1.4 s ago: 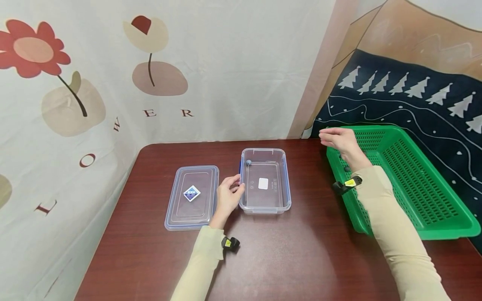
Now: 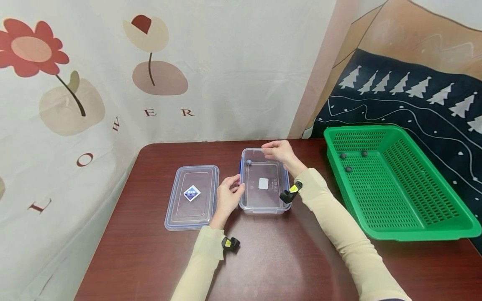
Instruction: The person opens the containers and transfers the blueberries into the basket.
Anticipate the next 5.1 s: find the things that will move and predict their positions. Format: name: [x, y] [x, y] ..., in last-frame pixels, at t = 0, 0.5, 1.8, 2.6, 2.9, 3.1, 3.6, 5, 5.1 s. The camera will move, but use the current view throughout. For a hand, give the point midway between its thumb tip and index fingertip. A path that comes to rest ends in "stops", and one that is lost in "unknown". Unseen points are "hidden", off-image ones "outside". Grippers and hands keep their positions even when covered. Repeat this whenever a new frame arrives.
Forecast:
blueberry: [249, 162] [249, 162] [249, 164] [249, 166] [249, 166] [249, 166] [251, 160] [301, 134] [309, 132]
right hand: [256, 149] [248, 156] [243, 165] [242, 166] [242, 166] [242, 166] [245, 161] [297, 135] [305, 133]

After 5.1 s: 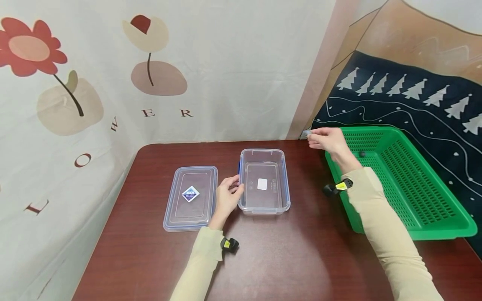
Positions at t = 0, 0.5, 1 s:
blueberry: [308, 133] [343, 133] hidden
right hand: [304, 134] [338, 134] unknown

